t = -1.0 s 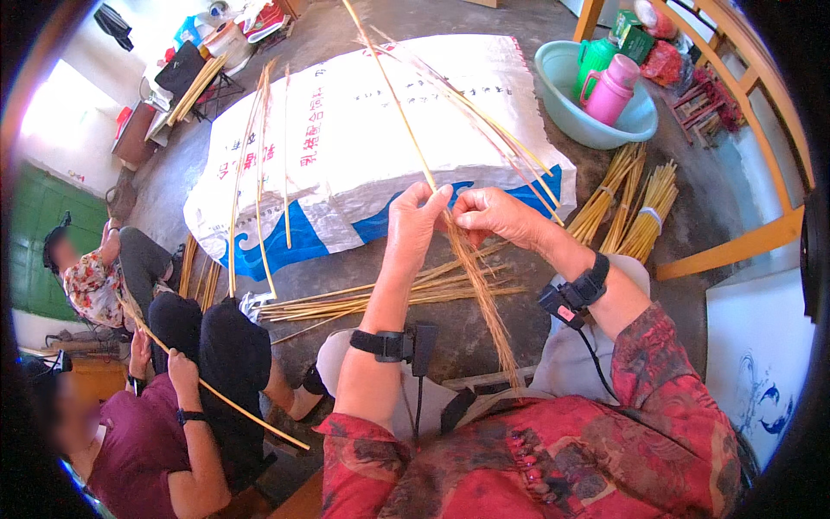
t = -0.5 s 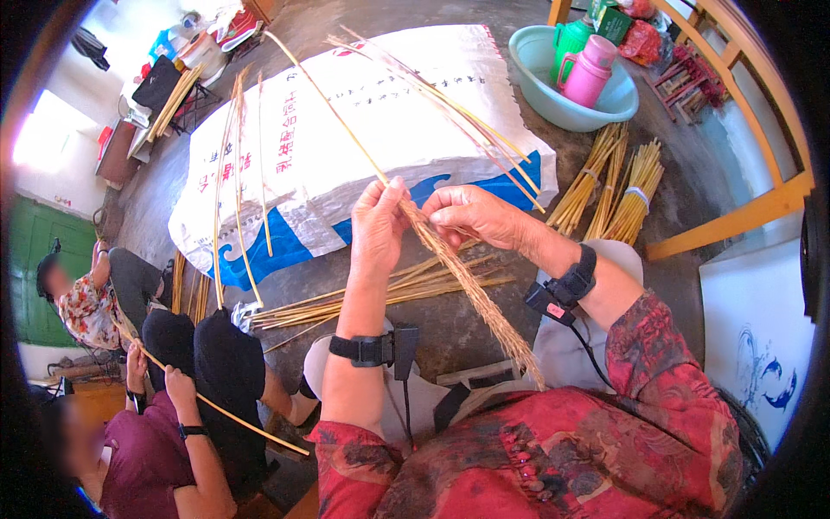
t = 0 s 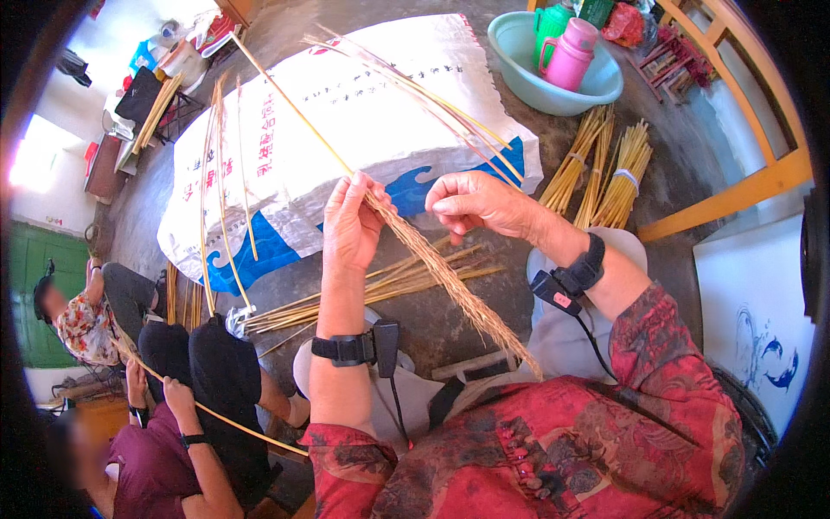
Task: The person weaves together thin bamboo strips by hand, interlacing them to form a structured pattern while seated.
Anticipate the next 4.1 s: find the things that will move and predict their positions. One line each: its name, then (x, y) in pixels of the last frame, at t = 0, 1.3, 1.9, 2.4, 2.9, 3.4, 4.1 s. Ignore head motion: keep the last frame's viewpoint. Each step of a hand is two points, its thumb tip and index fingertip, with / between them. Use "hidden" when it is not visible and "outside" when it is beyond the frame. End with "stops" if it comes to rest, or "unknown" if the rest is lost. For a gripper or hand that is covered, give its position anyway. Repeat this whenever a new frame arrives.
long straw stalk with brown tassel: (359, 184) (376, 190) (371, 187) (360, 187) (358, 184) (368, 177) (381, 180)
left hand: (357, 176)/(366, 186) (381, 181)/(384, 191) (372, 177)/(382, 188) (359, 176)/(370, 182) (358, 173)/(367, 181) (362, 172)/(376, 171) (381, 174)/(392, 175)
right hand: (437, 205)/(433, 213) (408, 218)/(409, 225) (424, 215)/(419, 215) (432, 223)/(425, 221) (446, 220)/(445, 221) (427, 248)/(420, 247) (417, 221)/(414, 219)

